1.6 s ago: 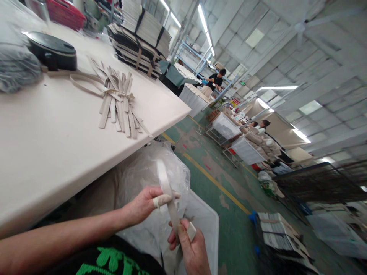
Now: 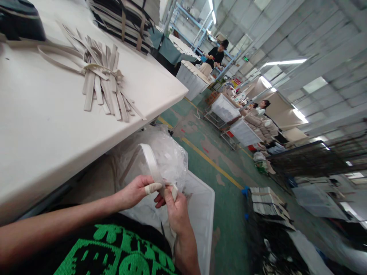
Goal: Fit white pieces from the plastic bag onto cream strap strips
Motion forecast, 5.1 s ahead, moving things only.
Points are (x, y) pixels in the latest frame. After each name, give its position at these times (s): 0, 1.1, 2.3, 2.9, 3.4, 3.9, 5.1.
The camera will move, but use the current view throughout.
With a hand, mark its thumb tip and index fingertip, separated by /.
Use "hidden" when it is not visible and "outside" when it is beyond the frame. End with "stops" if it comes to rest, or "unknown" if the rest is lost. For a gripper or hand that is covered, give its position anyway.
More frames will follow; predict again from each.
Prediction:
cream strap in clear sleeve: (149, 159) (183, 234) (160, 186) (166, 190) (172, 187) (172, 198) (189, 237)
left hand: (163, 186)/(165, 195) (139, 165)/(144, 166) (163, 193)/(157, 214) (166, 188)/(159, 197) (164, 186)/(163, 186) (166, 207)/(158, 210) (131, 189)/(131, 189)
right hand: (168, 188)/(159, 191) (221, 240)/(212, 253) (178, 174)/(171, 168) (188, 172)/(183, 175) unknown

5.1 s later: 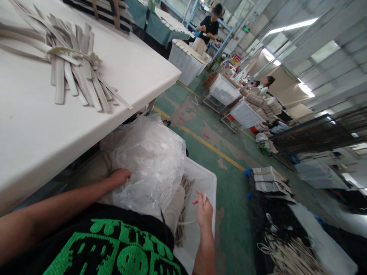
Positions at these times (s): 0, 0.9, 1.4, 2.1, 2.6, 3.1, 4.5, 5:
cream strap strip: hidden hidden hidden hidden hidden hidden (157, 174) (164, 170)
translucent white plastic sleeve: hidden (139, 172) (138, 176) (144, 174) (147, 178) (145, 185) (144, 188) (135, 170)
left hand: (129, 182)/(129, 182) (133, 171)/(130, 178) (135, 177)/(131, 184) (136, 166)/(133, 177) (145, 179)/(144, 185) (146, 185)/(149, 188) (147, 195)/(145, 200) (141, 171)/(140, 175)
right hand: (201, 194)/(197, 192) (147, 173)/(145, 182) (168, 167)/(161, 165) (155, 176)/(151, 181) (149, 178)/(147, 186) (140, 192)/(134, 194) (150, 174)/(146, 177) (161, 171)/(154, 177)

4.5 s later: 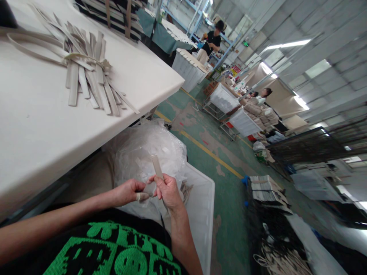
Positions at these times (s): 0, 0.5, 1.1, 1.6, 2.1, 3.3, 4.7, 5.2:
cream strap strip: (161, 177) (167, 174) (151, 186) (150, 186) (146, 188) (154, 181) (149, 180) (149, 180)
translucent white plastic sleeve: (147, 191) (139, 172) (135, 163) (133, 163) (134, 163) (130, 159) (137, 167) (136, 167)
left hand: (150, 198)/(147, 203) (145, 173)/(144, 178) (141, 167)/(139, 167) (137, 163)/(138, 164) (138, 165)/(140, 166) (142, 167)/(142, 167) (147, 175)/(144, 176) (146, 173)/(143, 174)
right hand: (155, 177)/(149, 180) (165, 174)/(157, 181) (148, 188)/(145, 197) (148, 188)/(145, 198) (145, 192)/(142, 201) (160, 185)/(158, 177) (155, 182)/(151, 174) (154, 182)/(152, 172)

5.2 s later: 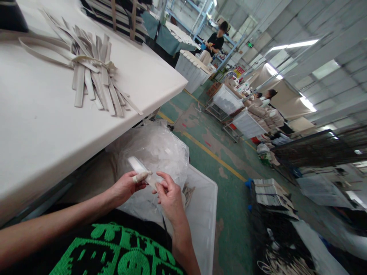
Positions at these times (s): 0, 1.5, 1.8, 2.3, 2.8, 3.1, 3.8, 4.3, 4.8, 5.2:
left hand: (149, 175)/(146, 176) (144, 175)/(150, 177) (139, 165)/(145, 167) (142, 171)/(140, 174) (148, 176)/(145, 178) (149, 177)/(146, 178) (148, 174)/(145, 174) (148, 172)/(144, 174) (144, 168)/(141, 171) (146, 172)/(142, 175)
right hand: (157, 184)/(155, 174) (152, 185)/(150, 175) (156, 186)/(155, 176) (159, 187)/(157, 177) (157, 187)/(156, 176) (158, 186)/(156, 176) (157, 185)/(156, 176) (162, 182)/(158, 177) (154, 191)/(153, 178) (151, 189)/(147, 184)

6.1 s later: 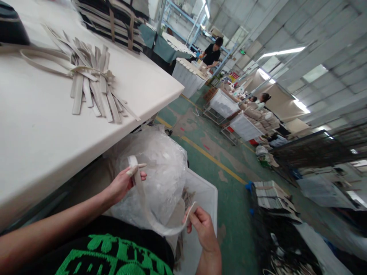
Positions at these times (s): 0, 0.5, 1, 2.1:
cream strap strip: (146, 210) (140, 223) (143, 212) hidden
translucent white plastic sleeve: (152, 222) (137, 229) (135, 225) hidden
left hand: (138, 166)/(144, 167) (149, 200)/(146, 210) (144, 203)/(142, 210) unknown
right hand: (189, 211)/(186, 216) (171, 174)/(167, 175) (177, 166)/(172, 168) unknown

